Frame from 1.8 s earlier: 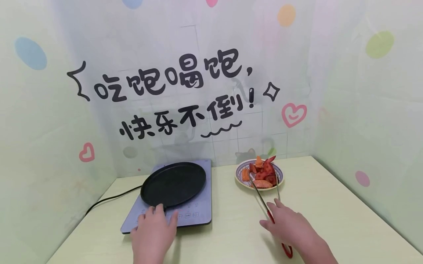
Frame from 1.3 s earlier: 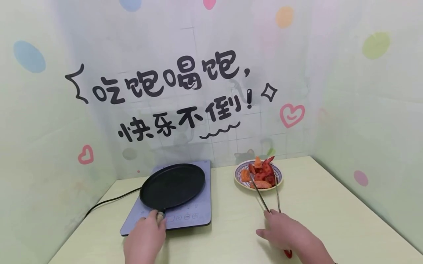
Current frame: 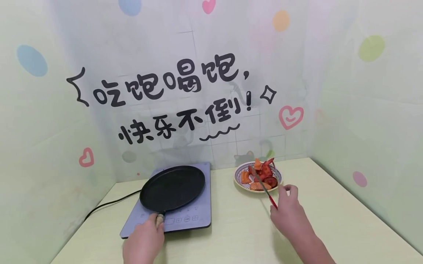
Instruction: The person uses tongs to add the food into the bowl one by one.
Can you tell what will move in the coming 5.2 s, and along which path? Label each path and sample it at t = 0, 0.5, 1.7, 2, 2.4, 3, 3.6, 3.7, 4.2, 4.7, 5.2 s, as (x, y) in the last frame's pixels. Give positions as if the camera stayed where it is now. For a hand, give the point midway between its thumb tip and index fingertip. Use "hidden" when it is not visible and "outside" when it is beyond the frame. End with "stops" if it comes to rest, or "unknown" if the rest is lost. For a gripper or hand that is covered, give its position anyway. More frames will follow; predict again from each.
metal tongs with red handles: (271, 198) (277, 195) (275, 188) (271, 183) (268, 180) (267, 180) (269, 179) (269, 178) (255, 172) (223, 190) (219, 198)
orange pork belly strip: (258, 164) (258, 164) (258, 164) (258, 164) (258, 164) (258, 164) (249, 167) (249, 165) (230, 152) (189, 168) (187, 180)
right hand: (269, 196) (276, 200) (274, 201) (274, 194) (269, 194) (267, 194) (272, 192) (272, 190) (253, 181) (226, 198) (223, 207)

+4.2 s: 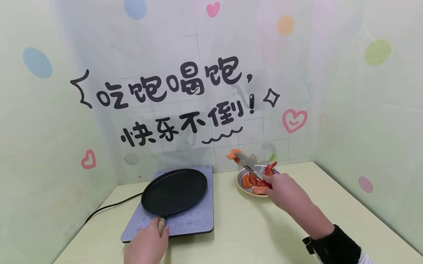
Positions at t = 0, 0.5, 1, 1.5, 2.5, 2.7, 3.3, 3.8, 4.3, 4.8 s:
metal tongs with red handles: (259, 175) (226, 194) (222, 202) (223, 204) (224, 206) (221, 209) (225, 203) (243, 177) (276, 161) (302, 190)
orange pork belly strip: (234, 155) (193, 171) (190, 183) (191, 185) (191, 191) (187, 194) stops
right hand: (257, 184) (230, 202) (227, 211) (227, 214) (229, 215) (227, 217) (231, 211) (247, 186) (279, 169) (304, 193)

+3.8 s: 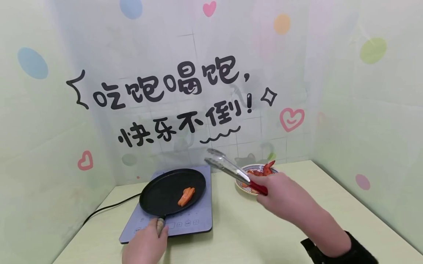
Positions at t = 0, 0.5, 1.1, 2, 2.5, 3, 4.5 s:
metal tongs with red handles: (241, 176) (274, 160) (299, 188) (283, 191) stops
right hand: (245, 185) (277, 167) (302, 191) (290, 198) (287, 195) (288, 199) (292, 199)

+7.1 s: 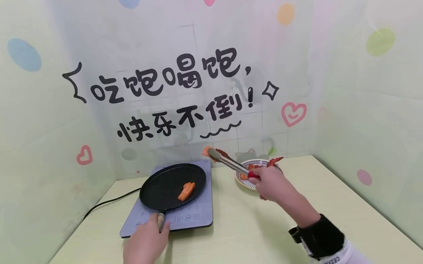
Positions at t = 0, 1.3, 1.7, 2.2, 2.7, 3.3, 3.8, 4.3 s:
metal tongs with red handles: (240, 168) (220, 185) (224, 175) (258, 146) (296, 171) (308, 177) (303, 180) (305, 180)
pink-orange salmon-like slice: (210, 153) (194, 177) stops
right hand: (243, 181) (223, 197) (227, 186) (260, 159) (300, 179) (315, 184) (311, 187) (311, 186)

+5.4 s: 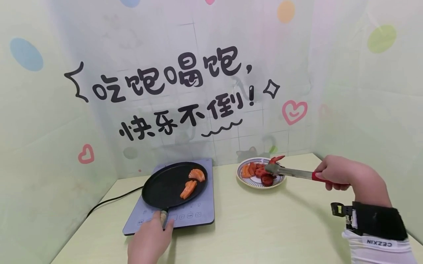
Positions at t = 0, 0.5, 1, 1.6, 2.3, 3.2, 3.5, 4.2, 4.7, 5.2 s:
metal tongs with red handles: (303, 175) (293, 180) (284, 181) (273, 163) (212, 173) (196, 201) (198, 197) (210, 191) (213, 197) (230, 170)
round dark red mushroom: (267, 180) (266, 179) (261, 179) (254, 154) (184, 158) (171, 195) stops
right hand: (308, 179) (301, 187) (294, 185) (279, 170) (220, 180) (206, 208) (207, 204) (218, 197) (226, 203) (238, 178)

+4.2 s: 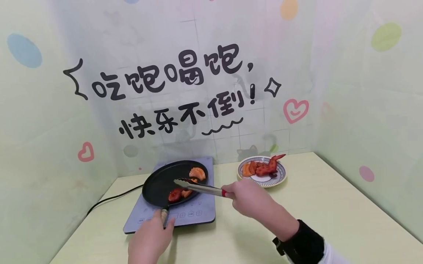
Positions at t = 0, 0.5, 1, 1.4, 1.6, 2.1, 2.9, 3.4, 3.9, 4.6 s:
metal tongs with red handles: (211, 190) (215, 195) (231, 169) (273, 141) (287, 139) (304, 156) (308, 174) (305, 175) (304, 173) (299, 175)
right hand: (219, 195) (227, 202) (239, 177) (281, 152) (295, 150) (311, 162) (317, 180) (314, 181) (312, 181) (305, 181)

